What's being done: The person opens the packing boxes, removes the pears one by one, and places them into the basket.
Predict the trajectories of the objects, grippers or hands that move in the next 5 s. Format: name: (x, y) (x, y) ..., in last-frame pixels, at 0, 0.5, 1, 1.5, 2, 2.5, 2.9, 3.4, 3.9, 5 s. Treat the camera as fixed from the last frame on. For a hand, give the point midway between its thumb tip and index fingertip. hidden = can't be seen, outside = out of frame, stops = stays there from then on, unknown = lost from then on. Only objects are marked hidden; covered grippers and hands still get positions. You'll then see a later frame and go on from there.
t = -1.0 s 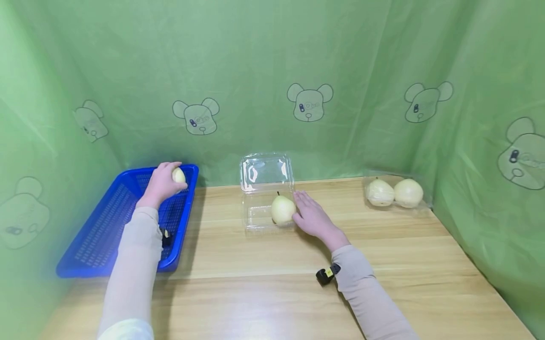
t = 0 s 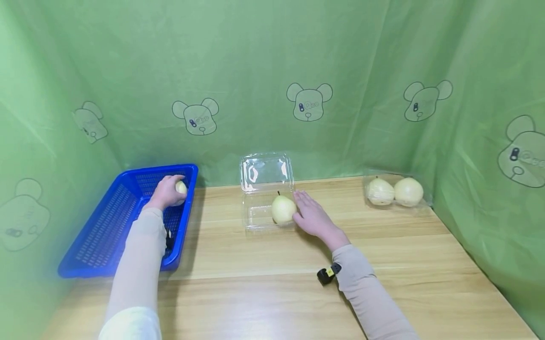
left hand: (199, 185) (200, 189) (202, 189) (202, 189) (202, 188) (201, 186) (201, 182) (201, 175) (204, 167) (222, 161)

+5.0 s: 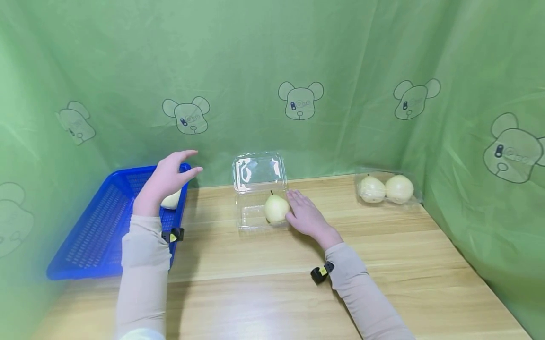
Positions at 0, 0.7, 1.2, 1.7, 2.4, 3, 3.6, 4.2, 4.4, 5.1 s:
left hand: (214, 160) (233, 167) (252, 168) (270, 176) (282, 187) (288, 195) (288, 197) (289, 200) stops

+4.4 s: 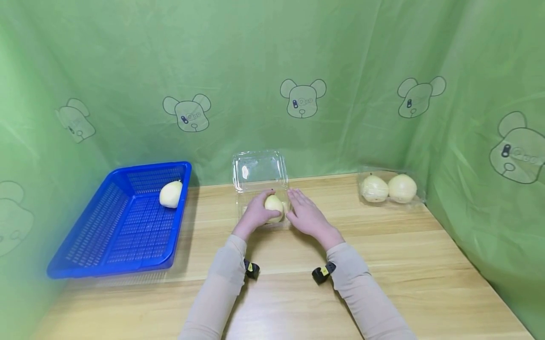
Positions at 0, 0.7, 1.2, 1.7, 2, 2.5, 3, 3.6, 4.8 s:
pale yellow pear: (272, 209) (272, 207) (268, 202) (262, 196) (258, 193) (250, 187) (248, 184) (242, 178) (214, 162)
left hand: (291, 201) (291, 201) (286, 196) (280, 190) (276, 188) (268, 182) (265, 179) (260, 173) (233, 158)

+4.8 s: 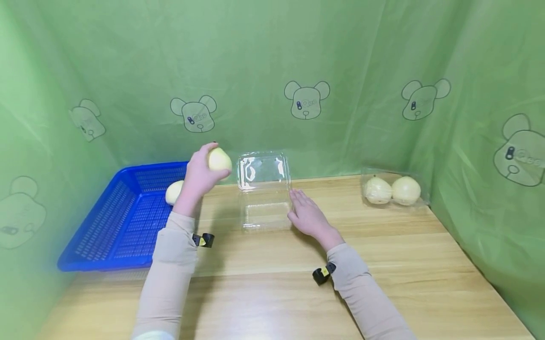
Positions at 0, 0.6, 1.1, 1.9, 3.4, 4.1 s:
pale yellow pear: (219, 161) (200, 157) (189, 154) (174, 157) (160, 174) (157, 184)
left hand: (237, 157) (218, 152) (207, 151) (192, 152) (177, 168) (174, 177)

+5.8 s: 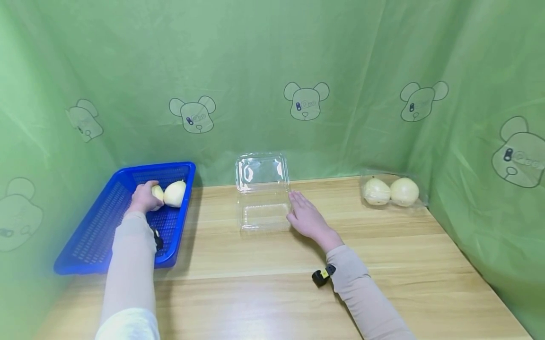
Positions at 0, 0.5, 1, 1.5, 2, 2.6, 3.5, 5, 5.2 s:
left hand: (175, 193) (171, 189) (168, 187) (166, 184) (161, 181) (148, 169) (146, 153) (188, 159) (198, 162)

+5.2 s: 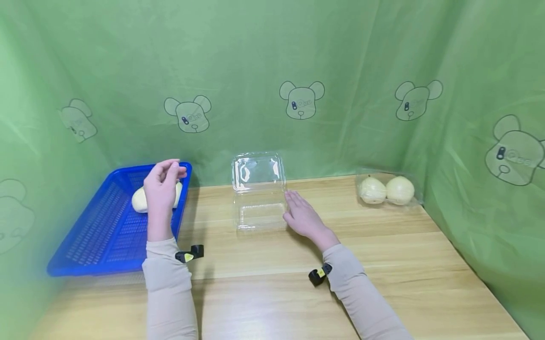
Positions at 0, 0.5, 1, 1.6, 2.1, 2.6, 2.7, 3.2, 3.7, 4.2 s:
clear plastic clamshell box: (260, 192) (260, 192) (260, 192) (260, 192) (260, 192) (253, 193) (251, 194) (246, 200) (240, 204) (230, 210)
left hand: (193, 161) (221, 169) (243, 186) (251, 202) (253, 208) (247, 208) (246, 209) (238, 213) (232, 207) (224, 192)

